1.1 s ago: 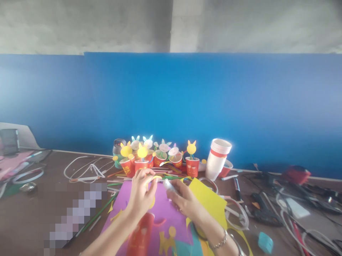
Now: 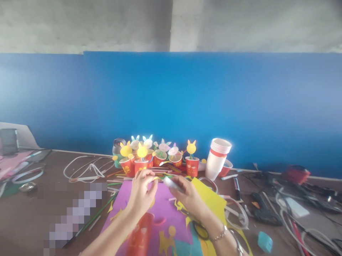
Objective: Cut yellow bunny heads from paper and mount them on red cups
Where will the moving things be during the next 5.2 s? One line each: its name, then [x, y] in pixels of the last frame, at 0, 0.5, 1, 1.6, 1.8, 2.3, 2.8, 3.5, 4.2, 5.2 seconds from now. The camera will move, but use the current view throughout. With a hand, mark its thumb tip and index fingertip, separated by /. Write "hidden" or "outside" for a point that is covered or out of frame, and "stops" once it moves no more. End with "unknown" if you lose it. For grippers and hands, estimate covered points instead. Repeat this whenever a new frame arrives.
glue stick: [171, 183] [171, 187] [173, 183] [174, 184] [172, 185] [174, 184] [174, 186] [176, 184] [186, 179] [180, 194]
small yellow paper ear: [156, 178] [159, 181] [157, 178] [159, 181] [158, 180] [158, 179] [160, 181] [158, 180] [158, 178] [166, 186]
left hand: [156, 179]/[159, 183] [158, 182]/[162, 186] [156, 178]/[159, 182] [158, 181]/[162, 184] [157, 180]/[160, 185] [157, 181]/[161, 184] [158, 183]/[164, 184] [157, 180]/[160, 185] [156, 179]/[161, 183] [162, 191]/[163, 188]
right hand: [170, 188]/[169, 184] [172, 191]/[168, 187] [173, 188]/[170, 182] [173, 187]/[170, 185] [172, 189]/[168, 186] [173, 188]/[169, 185] [173, 188]/[169, 185] [175, 188]/[170, 183] [183, 175]/[184, 173] [170, 188]/[169, 193]

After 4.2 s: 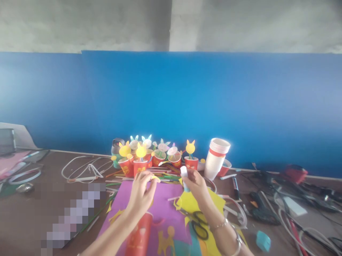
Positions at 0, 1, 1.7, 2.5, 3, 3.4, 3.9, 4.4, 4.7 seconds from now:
glue stick: [185, 178] [182, 191] stops
red cup with yellow bunny head and straws: [139, 235] [139, 235] [152, 233] [163, 237] [163, 236] stops
small yellow paper ear: [157, 178] [165, 186] hidden hidden hidden [169, 188] stops
left hand: [155, 179]/[159, 183] [161, 191]/[162, 188] [155, 195]/[156, 176] [163, 199]/[161, 179] [164, 198]/[162, 191] [167, 199]/[162, 197] stops
right hand: [182, 175]/[182, 172] [169, 188]/[167, 193] [171, 186]/[171, 187] [170, 187]/[170, 189] [169, 186]/[169, 189] [168, 186]/[168, 189] [167, 189]/[168, 188] [166, 191]/[168, 183] [166, 191]/[167, 193]

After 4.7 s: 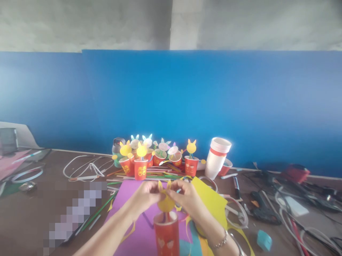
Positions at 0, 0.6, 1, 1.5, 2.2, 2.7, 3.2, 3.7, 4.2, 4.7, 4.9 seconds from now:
red cup with yellow bunny head and straws: [167, 235] [170, 214] [171, 209] [171, 207] [166, 193] [166, 193] [166, 195] [166, 194] [169, 207] [166, 204] [165, 205]
small yellow paper ear: [169, 185] [182, 173] [182, 169] [180, 167] [166, 155] [168, 154] [172, 155] [172, 158] [166, 166] stops
left hand: [170, 197]/[165, 197] [166, 190]/[164, 175] [175, 214]/[174, 190] [175, 209]/[172, 189] [168, 190]/[168, 179] [168, 189]/[168, 176] [167, 190]/[169, 178] [169, 192]/[171, 177] [160, 186]/[169, 180] [156, 179]/[162, 176] [158, 179]/[164, 175]
right hand: [167, 190]/[167, 192] [178, 177]/[179, 182] [180, 174]/[178, 177] [187, 169]/[182, 170] [182, 177]/[180, 180] [179, 176]/[177, 182] [179, 178]/[178, 184] [178, 177]/[176, 184] [175, 182]/[172, 189] [174, 182]/[170, 186] [172, 184]/[168, 186]

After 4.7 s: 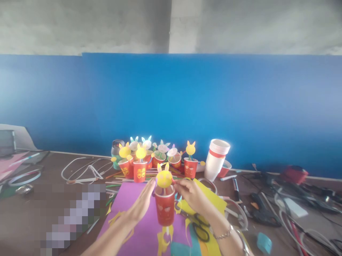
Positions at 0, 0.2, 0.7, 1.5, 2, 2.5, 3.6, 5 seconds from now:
red cup with yellow bunny head and straws: [165, 206] [164, 208] [167, 196] [161, 199] [157, 213] [161, 214] [154, 207] hidden
small yellow paper ear: [167, 166] [166, 168] [168, 162] [167, 164] [172, 181] [175, 184] [168, 178] [171, 179]
small yellow paper oval: hidden hidden hidden hidden hidden hidden [164, 245] [170, 200]
yellow paper scrap with oval hole: [167, 237] [167, 237] [167, 237] [167, 237] [167, 237] [167, 237] [184, 239] [184, 238]
left hand: [155, 181]/[161, 178] [157, 181]/[163, 177] [166, 193]/[169, 176] [166, 194]/[163, 181] [165, 201]/[157, 183] [167, 211]/[156, 180] [154, 203]/[152, 174] [171, 199]/[173, 200]
right hand: [174, 184]/[169, 188] [172, 186]/[167, 188] [177, 178]/[175, 183] [192, 188]/[189, 194] [194, 194]/[193, 201] unknown

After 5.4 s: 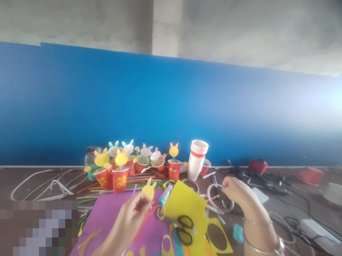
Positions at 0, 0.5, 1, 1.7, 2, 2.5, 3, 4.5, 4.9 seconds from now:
white tape roll: [220, 198] [160, 189] [165, 204] [164, 200] [164, 202] [164, 204] [165, 202] hidden hidden
small yellow paper oval: [149, 200] [146, 190] [148, 194] [150, 198] [150, 199] hidden hidden [149, 199] [150, 202]
left hand: [152, 202]/[151, 208] [145, 194]/[143, 200] [149, 200]/[147, 206] [150, 203]/[149, 208] [150, 204]/[148, 209] [150, 207]/[145, 211] [150, 204]/[147, 209] [147, 200]/[144, 200] [144, 212]/[146, 213]
right hand: [222, 185]/[223, 187] [170, 188]/[174, 186] [162, 185]/[163, 194] [162, 184]/[161, 191] [161, 185]/[161, 195] [160, 187]/[162, 199] [162, 185]/[161, 190] [153, 200]/[155, 215] [157, 198]/[158, 212]

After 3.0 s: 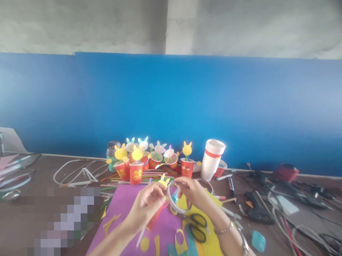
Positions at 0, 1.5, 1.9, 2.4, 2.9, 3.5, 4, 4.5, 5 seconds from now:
white tape roll: [180, 197] hidden hidden [190, 224] stops
left hand: [166, 197]/[162, 202] [162, 193]/[160, 193] [160, 204]/[162, 204] [161, 189]/[155, 184] [159, 189]/[156, 184] [165, 201]/[164, 194] [165, 192]/[163, 201] [167, 193]/[162, 204] [167, 195]/[163, 204]
right hand: [176, 182]/[175, 186] [167, 195]/[169, 209] [171, 193]/[173, 205] [179, 194]/[183, 201] [172, 188]/[171, 194] [168, 199]/[167, 203] [169, 194]/[169, 198] [167, 189]/[168, 199] [168, 185]/[167, 196]

